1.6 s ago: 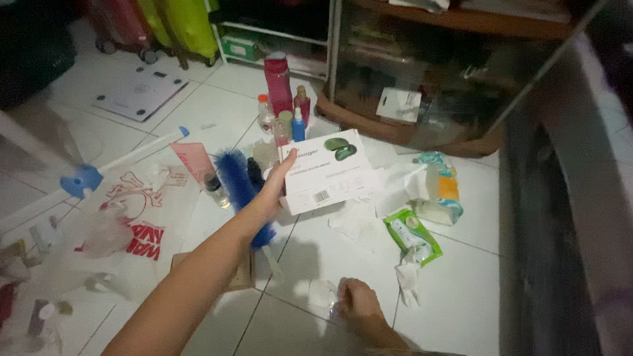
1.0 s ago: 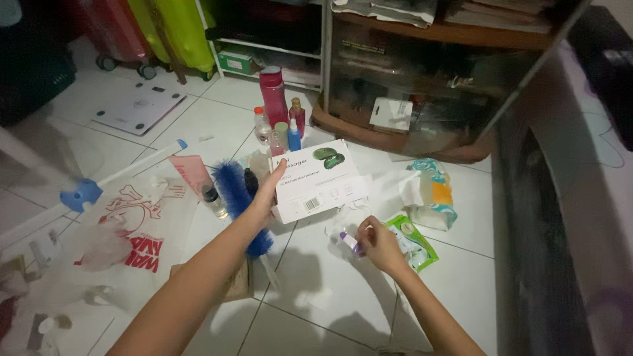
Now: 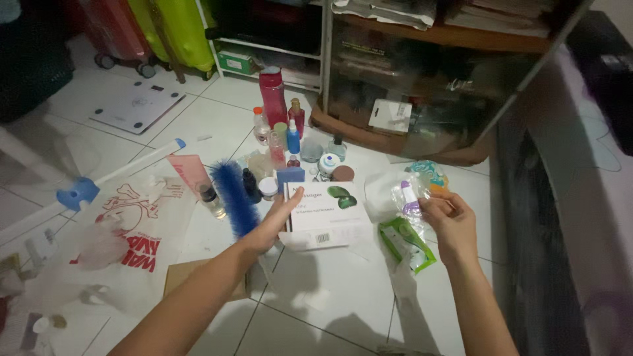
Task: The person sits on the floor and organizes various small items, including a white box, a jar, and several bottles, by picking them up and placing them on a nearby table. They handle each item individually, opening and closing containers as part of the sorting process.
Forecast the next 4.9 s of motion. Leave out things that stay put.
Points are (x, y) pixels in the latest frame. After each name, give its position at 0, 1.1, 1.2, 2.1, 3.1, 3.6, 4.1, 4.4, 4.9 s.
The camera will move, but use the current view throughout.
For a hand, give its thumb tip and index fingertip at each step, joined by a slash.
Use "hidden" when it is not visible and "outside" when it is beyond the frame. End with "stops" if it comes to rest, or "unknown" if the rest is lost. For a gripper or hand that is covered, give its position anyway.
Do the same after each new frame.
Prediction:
white mini massager box: (324, 214) (350, 238) (344, 233) (342, 232) (329, 215) (369, 159) (479, 68) outside outside
small clear packet with purple item: (408, 198) (346, 212) (342, 212) (349, 204) (322, 195) (360, 131) (496, 9) outside outside
left hand: (300, 191)/(308, 193) (333, 222)/(327, 209) (329, 219)/(324, 206) (326, 217)/(326, 202) (308, 204)/(310, 195) (345, 142)/(342, 138) (447, 28)/(438, 62) outside outside
right hand: (424, 202)/(427, 195) (362, 205)/(363, 190) (388, 198)/(389, 188) (336, 221)/(334, 199) (381, 223)/(378, 216) (381, 117)/(382, 122) outside outside outside

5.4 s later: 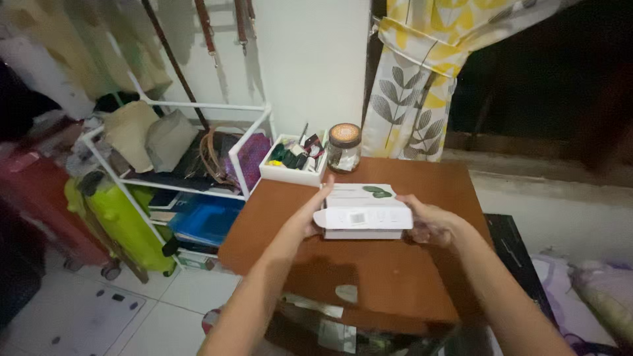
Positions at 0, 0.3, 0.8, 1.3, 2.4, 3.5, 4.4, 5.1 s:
white mini massager box: (363, 211) (380, 195) (386, 180) (310, 190) (277, 188) (283, 168) stops
small clear packet with purple item: (427, 233) (440, 224) (444, 209) (370, 213) (332, 216) hidden hidden hidden
left hand: (328, 179)/(349, 195) (341, 167)/(365, 188) (332, 167)/(353, 174) (255, 188)/(289, 195) (222, 193)/(227, 190) (344, 146)/(311, 127) (350, 144)/(311, 127) (354, 144)/(316, 131)
right hand: (400, 198)/(402, 223) (417, 186)/(422, 212) (421, 172)/(416, 197) (346, 184)/(344, 200) (310, 185)/(306, 201) (335, 145)/(352, 138) (338, 148)/(345, 130) (334, 148)/(336, 128)

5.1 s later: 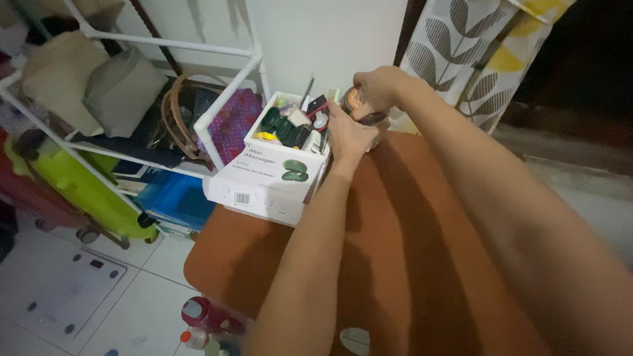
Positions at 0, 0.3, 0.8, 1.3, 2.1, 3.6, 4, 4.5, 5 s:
small clear packet with purple item: hidden hidden hidden hidden hidden (377, 96) (367, 133) (365, 145) (365, 145)
large clear jar: (376, 133) (377, 131) (374, 131) (379, 131) (373, 122) (363, 129) (363, 129) (363, 129) (365, 137)
gray jar lid with orange label: (361, 103) (362, 102) (360, 102) (364, 104) (365, 91) (297, 106) (316, 103) (367, 82) (372, 97)
left hand: (389, 122)/(331, 93) (389, 123)/(335, 98) (386, 121)/(332, 90) (391, 126)/(332, 97) (390, 125)/(331, 101) (287, 116)/(277, 96) (300, 112)/(297, 95) (339, 90)/(348, 69) (362, 139)/(326, 58)
right hand: (356, 123)/(362, 88) (358, 127)/(355, 88) (356, 118)/(369, 84) (365, 129)/(359, 96) (378, 115)/(350, 76) (374, 67)/(384, 56) (367, 108)/(368, 105) (367, 75)/(369, 70) (364, 114)/(380, 68)

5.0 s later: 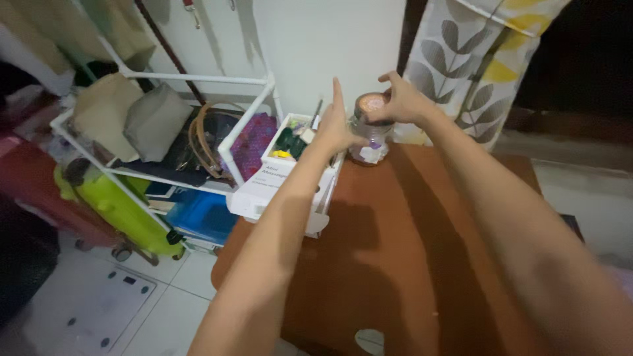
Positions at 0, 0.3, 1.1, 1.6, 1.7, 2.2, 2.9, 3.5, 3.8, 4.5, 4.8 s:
left hand: (368, 145)/(331, 75) (385, 144)/(337, 90) (390, 135)/(354, 89) unknown
right hand: (368, 122)/(381, 80) (367, 128)/(380, 87) (367, 124)/(377, 86) (364, 212)/(381, 185) (363, 250)/(379, 223) outside outside outside outside outside outside

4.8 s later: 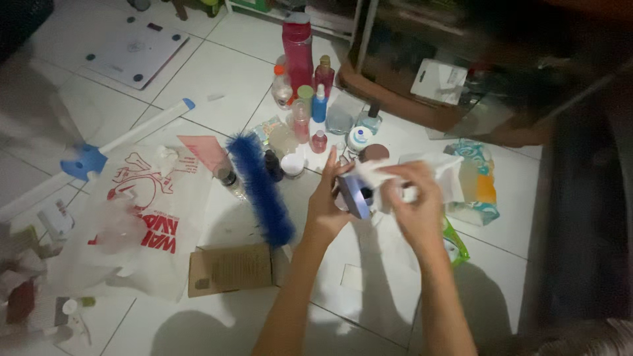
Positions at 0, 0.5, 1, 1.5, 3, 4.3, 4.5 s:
small blue carton: (354, 196) (353, 184) (347, 192) (341, 191) (347, 188) (347, 215) (346, 216)
crumpled white wipe: (381, 178) (433, 174) (347, 169) (338, 178) (358, 249) stops
left hand: (369, 210)/(332, 149) (366, 215)/(324, 151) (356, 209)/(324, 155) (346, 207)/(311, 156) (333, 193)/(332, 174) (345, 215)/(344, 191) (338, 206)/(345, 194)
right hand: (392, 187)/(389, 174) (436, 181)/(438, 176) (356, 188)/(354, 177) (351, 194)/(345, 184) (363, 194)/(369, 210) (351, 210)/(345, 195) (345, 213)/(340, 199)

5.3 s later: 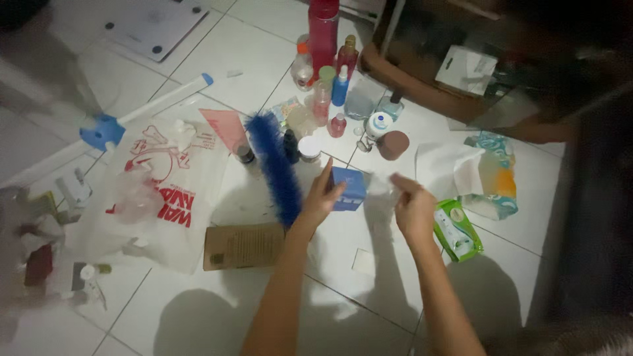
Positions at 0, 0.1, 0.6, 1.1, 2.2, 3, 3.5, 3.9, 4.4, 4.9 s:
small blue carton: (347, 189) (352, 189) (338, 195) (316, 192) hidden hidden (351, 207) stops
crumpled white wipe: (384, 193) (382, 193) (393, 209) stops
small clear jar: (310, 154) (310, 154) (310, 155) (314, 151) hidden (355, 201) (352, 190) (354, 188) (351, 187) (372, 179)
small white jar lid: (310, 146) (310, 146) (304, 148) (304, 142) hidden (358, 189) (356, 179) (361, 176) (375, 176) (430, 173)
left hand: (344, 186)/(332, 160) (346, 187)/(333, 160) (342, 199)/(321, 179) (346, 195)/(328, 178) (334, 174)/(354, 174) (340, 174)/(356, 174) (331, 167)/(355, 171) (345, 164)/(356, 168) (348, 165)/(367, 175) (366, 145)/(397, 172)
right hand: (397, 195)/(385, 174) (389, 194)/(380, 177) (322, 154)/(335, 140) (304, 159)/(323, 135) (346, 185)/(347, 168) (363, 175)/(362, 156) (392, 166)/(385, 154) (347, 180)/(368, 170) (381, 198)/(364, 168) (436, 196)/(440, 153)

